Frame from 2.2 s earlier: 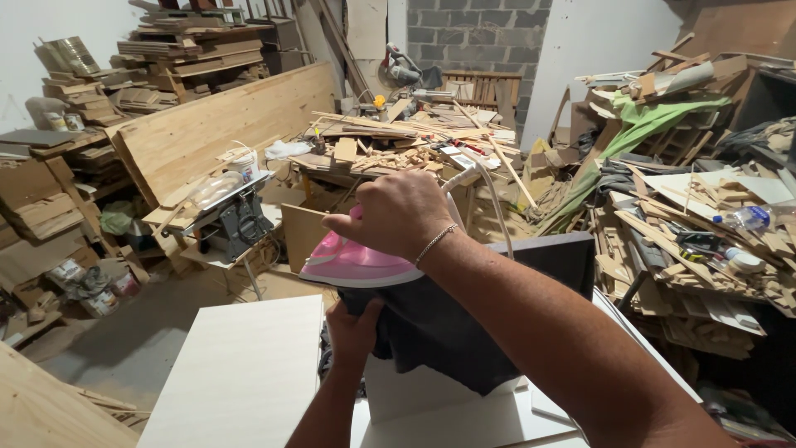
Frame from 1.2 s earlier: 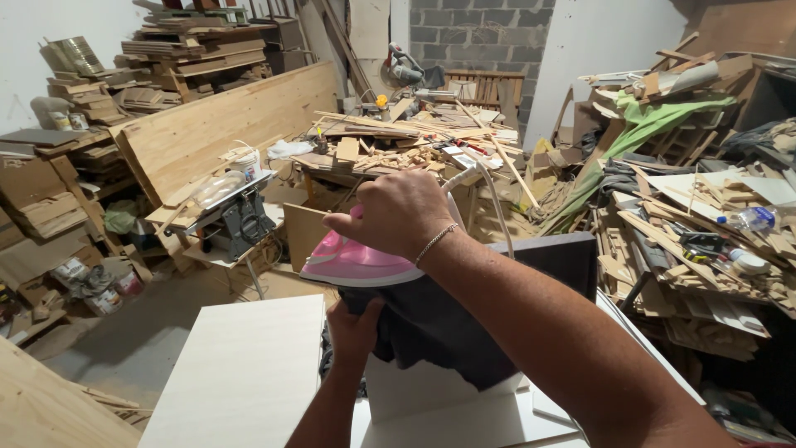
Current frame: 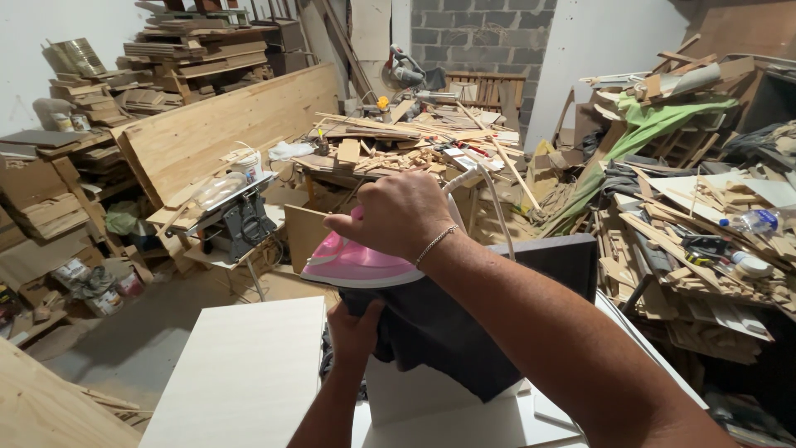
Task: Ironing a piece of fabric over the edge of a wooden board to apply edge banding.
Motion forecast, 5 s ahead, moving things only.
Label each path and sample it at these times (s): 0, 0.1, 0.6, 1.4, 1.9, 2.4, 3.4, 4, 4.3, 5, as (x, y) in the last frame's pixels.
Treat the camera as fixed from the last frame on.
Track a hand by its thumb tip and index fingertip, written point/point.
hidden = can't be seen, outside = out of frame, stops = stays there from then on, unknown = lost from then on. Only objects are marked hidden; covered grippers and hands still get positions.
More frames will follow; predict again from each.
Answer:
pink clothes iron: (367, 258) (367, 258) (368, 258) (507, 234) (442, 242) (500, 232) (501, 232) (520, 231) (518, 231) (514, 228)
dark gray cloth: (446, 325) (447, 325) (447, 324) (475, 316) (466, 321) (470, 316) (472, 314) (476, 321) (470, 319) (468, 317)
left hand: (378, 304)/(368, 316) (376, 304)/(368, 316) (375, 304)/(367, 315) (379, 300)/(368, 312) (378, 300)/(366, 313) (378, 298)/(366, 312) (377, 297)/(368, 308) (373, 255)/(362, 239) (377, 271)/(380, 266) (356, 274)/(351, 265)
right hand: (332, 226)/(372, 217) (332, 226)/(372, 217) (332, 226)/(373, 219) (479, 197)/(518, 206) (412, 208)/(452, 210) (473, 195)/(506, 201) (475, 196)/(508, 202) (496, 196)/(533, 200) (495, 198)/(530, 200) (491, 193)/(526, 197)

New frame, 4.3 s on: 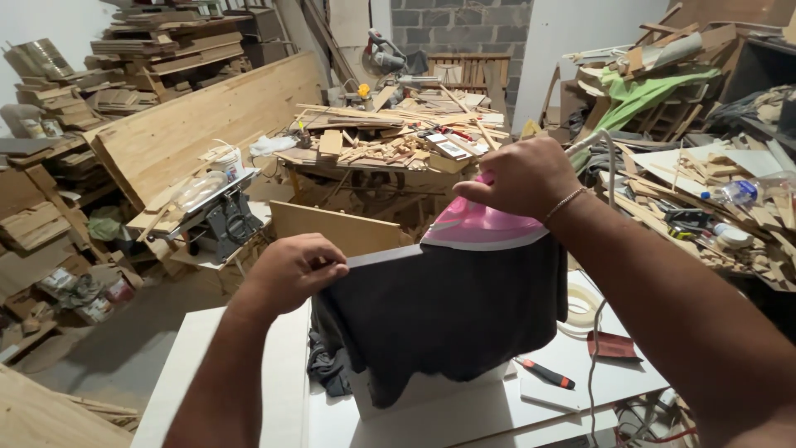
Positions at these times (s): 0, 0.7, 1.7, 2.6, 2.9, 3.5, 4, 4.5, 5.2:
pink clothes iron: (485, 220) (481, 217) (343, 242) (316, 247) (315, 247) (315, 247) (314, 247) (327, 244) (459, 214)
dark gray cloth: (440, 312) (438, 310) (421, 306) (417, 308) (416, 307) (415, 310) (415, 307) (416, 309) (436, 305)
left hand: (344, 269)/(346, 264) (323, 273)/(318, 265) (360, 300)/(347, 300) stops
right hand: (460, 187)/(496, 188) (456, 183)/(492, 185) (302, 213)/(347, 207) (272, 218)/(318, 210) (271, 217)/(318, 209) (271, 217)/(316, 209) (270, 218)/(315, 209) (288, 215)/(329, 208) (430, 182)/(463, 186)

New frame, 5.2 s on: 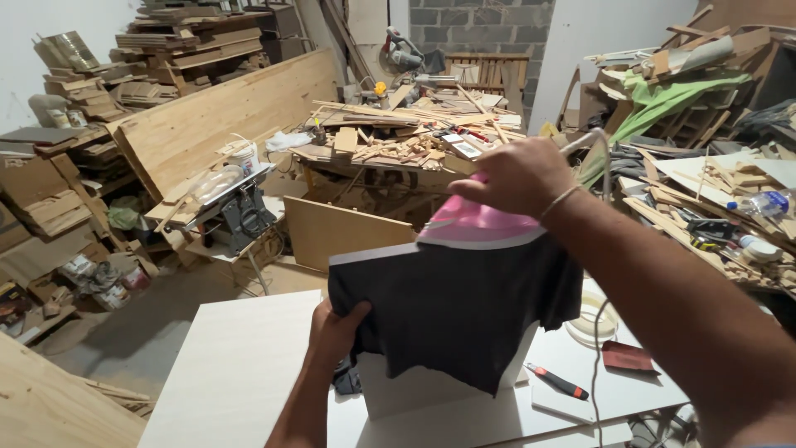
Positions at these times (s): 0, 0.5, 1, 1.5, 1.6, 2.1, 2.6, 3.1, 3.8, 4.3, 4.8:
pink clothes iron: (484, 219) (467, 227) (508, 216) (503, 217) (498, 218) (533, 210) (532, 214) (549, 210) stops
dark gray cloth: (454, 310) (452, 310) (453, 304) (456, 302) (456, 304) (461, 306) (466, 308) (463, 307) (466, 306) (470, 308) (462, 301)
left hand: (374, 302)/(362, 301) (374, 305)/(363, 304) (363, 303)/(356, 296) (359, 305)/(355, 292) (359, 305)/(355, 296) (354, 294)/(347, 291) (349, 278)/(343, 291) stops
right hand: (455, 186)/(488, 191) (439, 194)/(472, 194) (477, 184)/(504, 186) (472, 184)/(502, 190) (468, 185)/(501, 187) (504, 179)/(538, 181) (502, 181)/(539, 185) (522, 177)/(559, 180) stops

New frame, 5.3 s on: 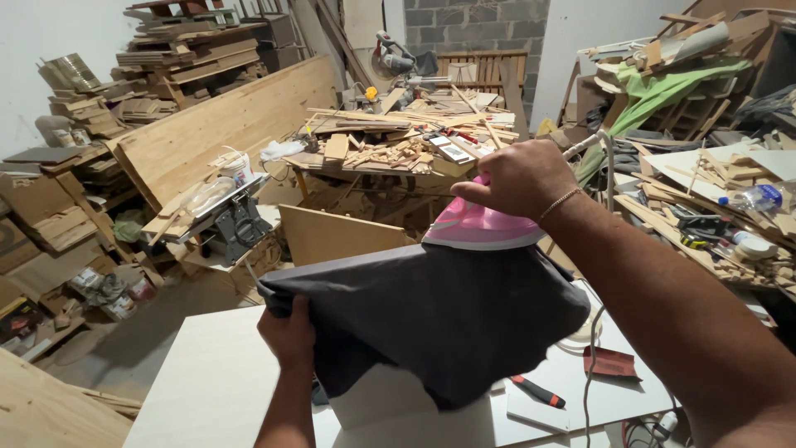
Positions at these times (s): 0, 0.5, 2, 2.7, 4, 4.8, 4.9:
pink clothes iron: (485, 221) (486, 222) (487, 223) (485, 223) (422, 234) (404, 240) (417, 238)
right hand: (455, 190)/(494, 188) (455, 191)/(494, 188) (458, 188)/(497, 190) (457, 189)/(493, 190) (390, 203)/(427, 202) (373, 211)/(406, 207) (386, 209)/(420, 205)

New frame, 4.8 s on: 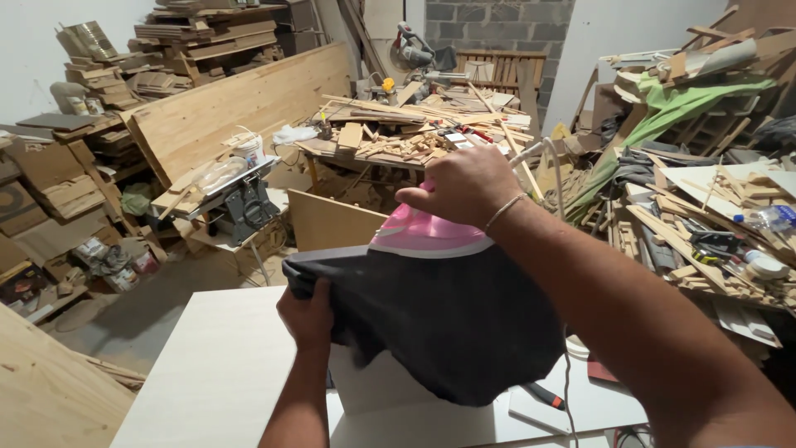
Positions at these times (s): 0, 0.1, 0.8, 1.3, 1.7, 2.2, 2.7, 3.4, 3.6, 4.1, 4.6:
pink clothes iron: (433, 229) (446, 227) (519, 218) (514, 219) (533, 220) (483, 225) (419, 232) (348, 239) (330, 238) (370, 238) (492, 225)
dark gray cloth: (433, 319) (431, 318) (441, 309) (441, 313) (444, 313) (441, 304) (433, 313) (417, 323) (408, 318) (413, 315) (427, 307)
right hand: (405, 197)/(437, 196) (418, 196)/(451, 195) (493, 181)/(528, 186) (488, 181)/(526, 189) (512, 184)/(551, 189) (455, 189)/(496, 197) (388, 195)/(432, 201) (310, 206)/(357, 204) (288, 208)/(337, 206) (338, 208)/(380, 208) (464, 187)/(502, 200)

